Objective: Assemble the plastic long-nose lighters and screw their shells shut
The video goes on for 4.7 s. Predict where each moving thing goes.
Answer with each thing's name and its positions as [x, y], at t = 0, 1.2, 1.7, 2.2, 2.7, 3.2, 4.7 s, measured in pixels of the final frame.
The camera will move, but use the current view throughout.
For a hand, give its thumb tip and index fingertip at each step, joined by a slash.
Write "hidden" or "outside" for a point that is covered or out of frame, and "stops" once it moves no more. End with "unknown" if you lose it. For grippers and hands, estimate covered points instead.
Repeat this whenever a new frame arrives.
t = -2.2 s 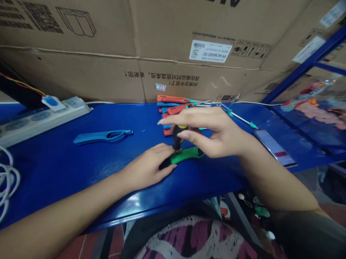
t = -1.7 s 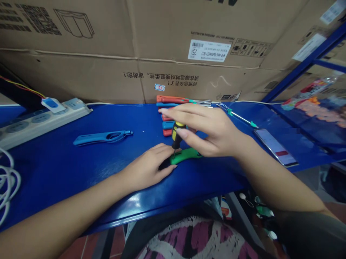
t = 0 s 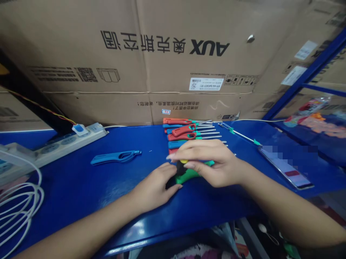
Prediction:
black and yellow screwdriver: [181, 167] [245, 114] hidden hidden hidden hidden [228, 138]
green long-nose lighter: [192, 173] [197, 170] [196, 170] [193, 144] [188, 128] stops
blue lighter shell half: [115, 157] [115, 157] [115, 157] [115, 157] [115, 157] [115, 157] [188, 164]
left hand: [181, 185]/[184, 179] [171, 182]/[183, 169] [174, 178]/[179, 169] [175, 149]/[177, 144] [174, 130]/[176, 127] [170, 132]/[171, 124] [177, 175]/[179, 163]
right hand: [185, 165]/[171, 161] [249, 109]/[250, 107] [229, 141]/[224, 137] [209, 145]/[202, 143] [199, 127]/[198, 126] [200, 131]/[197, 126] [196, 171]/[197, 172]

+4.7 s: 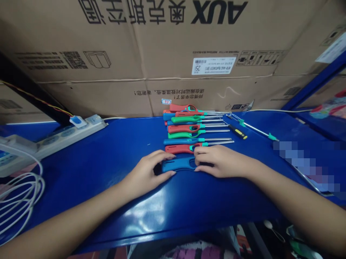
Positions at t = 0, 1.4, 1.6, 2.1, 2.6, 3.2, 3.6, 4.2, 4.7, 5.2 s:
blue lighter shell half: [181, 165] [187, 181] [189, 179] [193, 180] [197, 180] [192, 177] [187, 171] [182, 173] [172, 181] [171, 184]
blue lighter shell half: hidden [183, 163] [183, 163] [178, 156] stops
metal lighter nozzle with white wires: [254, 129] [254, 129] [254, 129] [250, 126] [249, 123] [255, 111] [220, 131] [195, 145] [190, 129] [191, 104]
red long-nose lighter: [188, 148] [188, 148] [188, 148] [188, 148] [188, 148] [188, 148] [188, 148] [182, 144] [180, 141] [192, 137]
blue long-nose lighter: [188, 141] [188, 141] [188, 141] [188, 141] [188, 141] [188, 141] [188, 141] [182, 137] [175, 128] [181, 100]
left hand: [174, 172]/[177, 160] [173, 170]/[176, 158] [171, 168]/[176, 159] [176, 188]/[182, 176] [175, 186]/[182, 176] [173, 181]/[178, 173] [171, 178]/[173, 170] [173, 178]/[174, 171] [173, 181]/[173, 173] [172, 181]/[172, 173]
right hand: [196, 169]/[197, 169] [199, 173]/[208, 174] [199, 160]/[210, 162] [250, 127]/[253, 123] [244, 124]/[247, 122] [250, 112]/[252, 111] [214, 136]/[218, 133] [197, 147]/[189, 134] [192, 136]/[191, 133] [185, 105]/[186, 101]

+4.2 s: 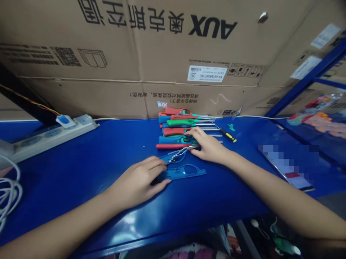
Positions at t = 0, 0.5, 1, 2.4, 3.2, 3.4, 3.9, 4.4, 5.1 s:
blue lighter shell half: [181, 173] [181, 175] [181, 176] [176, 168] [171, 170] [169, 172] [169, 171] [169, 172] [168, 169]
blue lighter shell half: [172, 158] [172, 158] [172, 158] [169, 157] [165, 154] [167, 155] [164, 157] stops
metal lighter nozzle with white wires: [190, 147] [185, 132] [186, 108] [190, 153] [195, 159] [194, 161] [192, 163] [190, 163] [187, 169]
red long-nose lighter: [178, 146] [178, 143] [189, 140] stops
blue long-nose lighter: [178, 140] [174, 130] [178, 104] [193, 116] stops
left hand: [169, 180]/[170, 173] [168, 183]/[169, 175] [168, 183]/[168, 176] [165, 167]/[163, 149] [159, 173]/[165, 158] [161, 175]/[164, 156] [167, 178]/[164, 160] [163, 167]/[167, 162] [160, 169]/[166, 167]
right hand: [191, 149]/[184, 137] [187, 138]/[187, 135] [181, 109]/[182, 105] [193, 155]/[192, 155] [199, 164]/[198, 163] [198, 165]/[197, 165] [195, 168]/[195, 166] [193, 169]/[193, 166] [193, 172]/[192, 173]

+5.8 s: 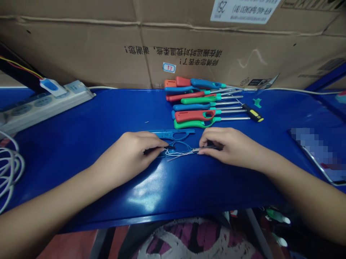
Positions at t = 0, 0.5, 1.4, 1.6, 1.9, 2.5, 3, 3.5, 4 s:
blue lighter shell half: [172, 151] [172, 154] [172, 154] [171, 154] [171, 154] [171, 155] [168, 155] [169, 157] [169, 158]
left hand: [163, 148]/[170, 148] [163, 149]/[171, 147] [164, 149]/[171, 148] [164, 149]/[170, 147] [165, 149]/[172, 147] [166, 149]/[173, 149] [169, 150]/[174, 150] [171, 149]/[175, 148] [172, 152]/[175, 148]
right hand: [200, 152]/[203, 150] [202, 150]/[204, 149] [199, 162]/[207, 160] [200, 161]/[205, 160] [199, 157]/[209, 157] [201, 154]/[210, 151] [182, 159]/[182, 156] stops

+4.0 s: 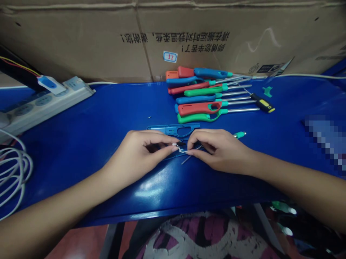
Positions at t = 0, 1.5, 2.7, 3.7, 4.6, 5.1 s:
blue lighter shell half: [174, 153] [177, 166] [183, 155] [183, 153] [186, 149] [183, 153]
metal lighter nozzle with white wires: [199, 147] [202, 146] [195, 151] [197, 151] [207, 147] [199, 149]
left hand: [177, 147]/[180, 143] [183, 150]/[184, 147] [179, 162]/[185, 151] [177, 162]/[184, 147] [171, 161]/[188, 147] [178, 159]/[186, 151]
right hand: [189, 152]/[189, 151] [190, 150]/[187, 146] [193, 146]/[192, 148] [191, 141]/[193, 142] [201, 154]/[208, 155] [190, 154]/[191, 153]

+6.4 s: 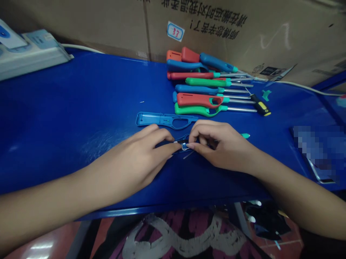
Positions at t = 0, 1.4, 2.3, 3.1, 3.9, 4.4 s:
left hand: [169, 155]/[185, 147] [166, 162]/[183, 154] [169, 160]/[185, 152] [170, 159]/[187, 153] [169, 159]/[188, 152] [168, 159]/[186, 149]
right hand: [190, 145]/[193, 148] [200, 149]/[197, 154] [198, 148]/[198, 151] [195, 154]/[196, 153] [193, 149]/[197, 151] [194, 149]/[191, 154]

